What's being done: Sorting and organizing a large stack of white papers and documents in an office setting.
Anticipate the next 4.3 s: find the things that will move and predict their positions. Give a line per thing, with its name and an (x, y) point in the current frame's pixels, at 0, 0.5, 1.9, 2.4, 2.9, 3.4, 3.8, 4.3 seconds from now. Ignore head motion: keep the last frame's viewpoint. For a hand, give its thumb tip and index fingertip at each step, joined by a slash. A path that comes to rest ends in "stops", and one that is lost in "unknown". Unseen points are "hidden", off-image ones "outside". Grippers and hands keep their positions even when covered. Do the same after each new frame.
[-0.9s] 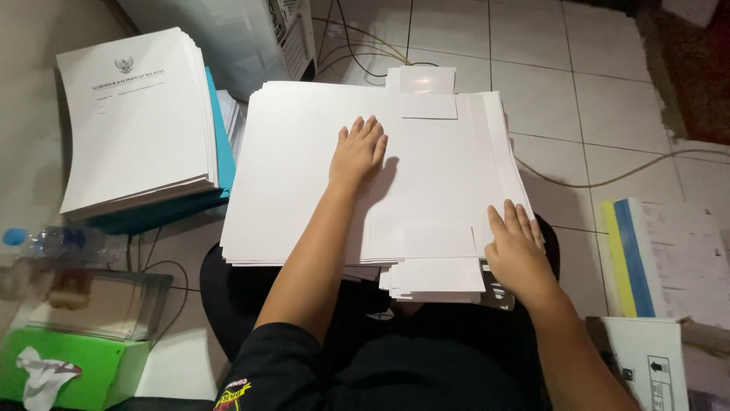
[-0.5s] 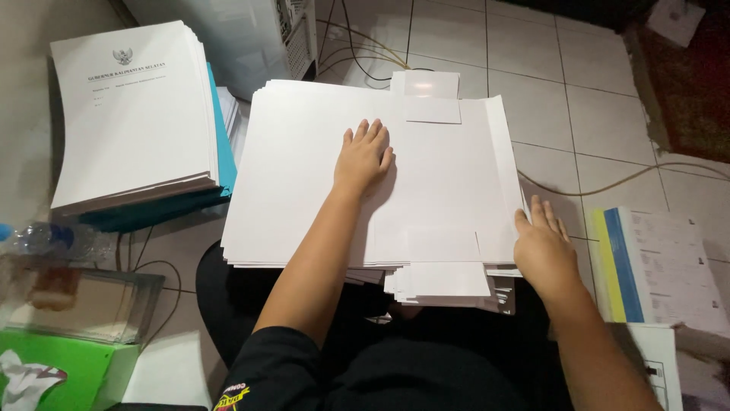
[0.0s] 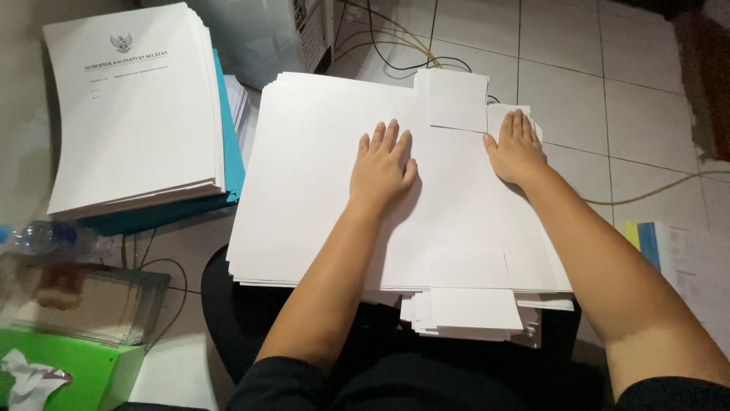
white die-cut folder sheet with flaps: (399, 183) (402, 183) (399, 187) (403, 191) (405, 190) (406, 183) (410, 186) (414, 193)
left hand: (412, 162)/(408, 134) (410, 158)/(409, 133) (410, 164)/(407, 135) (407, 158)/(400, 130) (424, 220)/(412, 187) (417, 139)/(405, 114) (417, 138)/(403, 109) (264, 167)/(259, 157)
right hand: (486, 136)/(511, 119) (479, 196)/(489, 166) (424, 141)/(448, 114) (425, 128)/(442, 103) (475, 178)/(501, 156) (476, 174)/(502, 151) (473, 170)/(501, 147) (364, 222)/(374, 177)

